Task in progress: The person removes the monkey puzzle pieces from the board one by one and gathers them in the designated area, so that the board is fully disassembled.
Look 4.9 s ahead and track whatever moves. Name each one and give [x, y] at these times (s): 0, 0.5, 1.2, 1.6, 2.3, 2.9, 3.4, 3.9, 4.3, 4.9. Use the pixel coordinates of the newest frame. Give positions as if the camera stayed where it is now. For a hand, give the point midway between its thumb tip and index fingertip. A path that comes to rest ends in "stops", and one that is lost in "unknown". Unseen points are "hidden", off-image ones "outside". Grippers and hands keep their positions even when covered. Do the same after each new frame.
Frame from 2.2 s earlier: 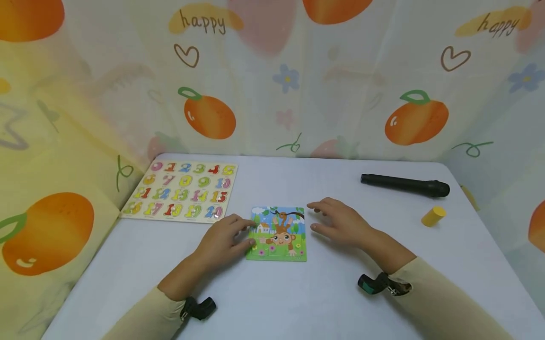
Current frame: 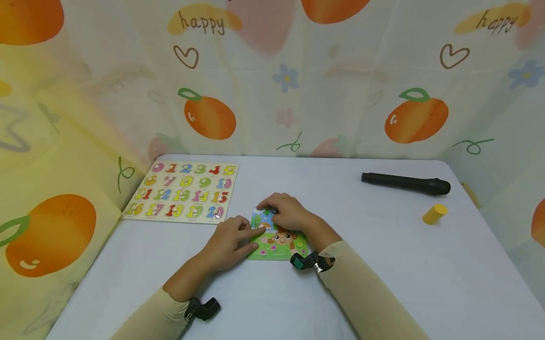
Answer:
cloud and tree corner puzzle piece: [261, 214] [261, 212] [265, 211] [280, 208] [304, 206] [315, 209] [314, 214] [313, 214] [313, 214] hidden
right hand: [261, 212] [257, 212] [259, 205] [271, 199] [296, 197] [308, 202] [309, 205] [308, 203] [298, 202] [270, 204]

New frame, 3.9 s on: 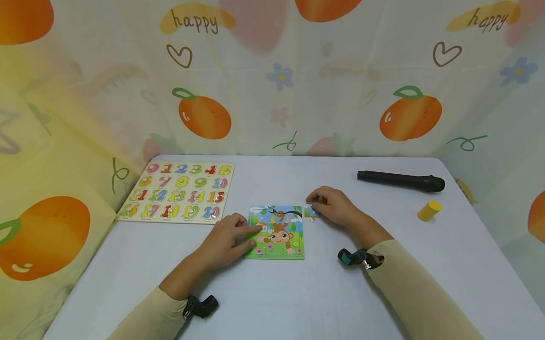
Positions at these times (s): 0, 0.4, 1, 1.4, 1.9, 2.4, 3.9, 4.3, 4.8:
monkey tail edge puzzle piece: [276, 212] [276, 212] [276, 212] [273, 213] [274, 212] [274, 212] [273, 211] [276, 210] [290, 207]
right hand: [305, 202] [294, 201] [266, 203] [262, 212] [266, 215] [267, 214] [262, 212] [263, 207] [278, 203]

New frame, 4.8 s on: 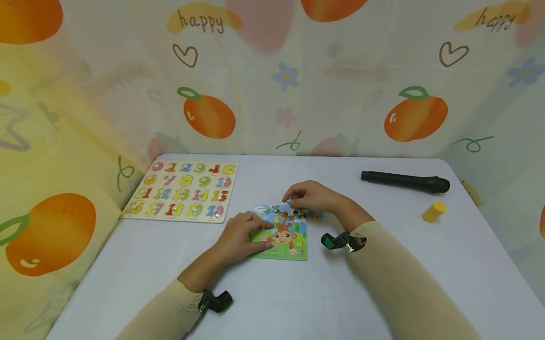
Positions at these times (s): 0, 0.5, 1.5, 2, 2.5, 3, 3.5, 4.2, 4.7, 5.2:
monkey tail edge puzzle piece: [294, 207] [313, 205] [333, 208] stops
left hand: [268, 236] [268, 236] [268, 236] [268, 236] [269, 237] [278, 234] [283, 234] stops
right hand: [282, 203] [299, 204] [323, 206] [324, 205] [323, 202] [310, 201] [291, 206] [283, 218] [284, 219] [286, 221]

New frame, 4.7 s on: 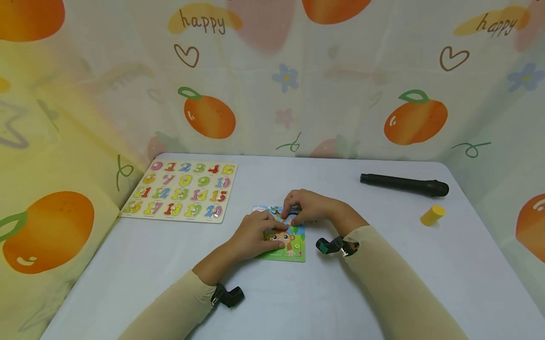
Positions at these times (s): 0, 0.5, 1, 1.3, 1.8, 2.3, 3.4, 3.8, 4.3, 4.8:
tree branch corner puzzle piece: [294, 214] [294, 214] [292, 212] [293, 212] [295, 212] [312, 213] [358, 216] stops
right hand: [283, 221] [285, 222] [282, 213] [281, 212] [283, 208] [300, 205] [345, 209] [346, 208] stops

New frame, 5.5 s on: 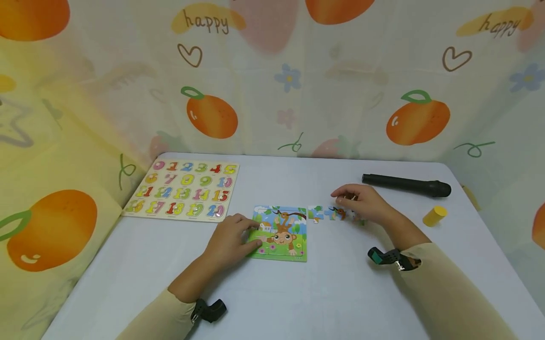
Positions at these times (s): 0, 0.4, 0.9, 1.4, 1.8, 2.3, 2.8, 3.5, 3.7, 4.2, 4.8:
house and grass edge puzzle piece: [262, 230] [262, 230] [262, 230] [262, 230] [262, 231] [262, 230] [262, 230] [265, 227] [266, 224] [275, 218] [299, 222]
right hand: [329, 199] [303, 203] [271, 215] [258, 226] [261, 226] [262, 226] [262, 225] [256, 220] [258, 218] [266, 212] [290, 217]

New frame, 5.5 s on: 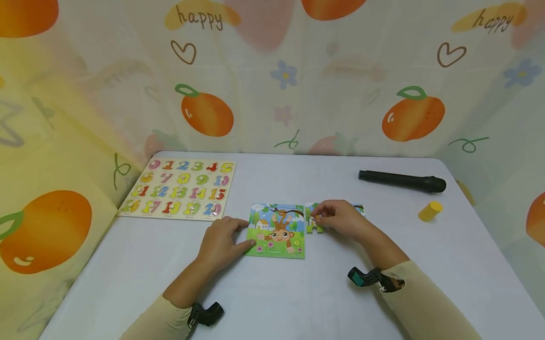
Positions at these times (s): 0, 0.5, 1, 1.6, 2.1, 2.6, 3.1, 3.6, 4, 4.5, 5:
left hand: [247, 234] [247, 234] [247, 234] [246, 234] [256, 230] [263, 232] stops
right hand: [308, 218] [309, 221] [309, 222] [313, 212] [290, 212] [269, 217] [271, 225] [274, 224] [274, 223] [269, 222] [269, 217]

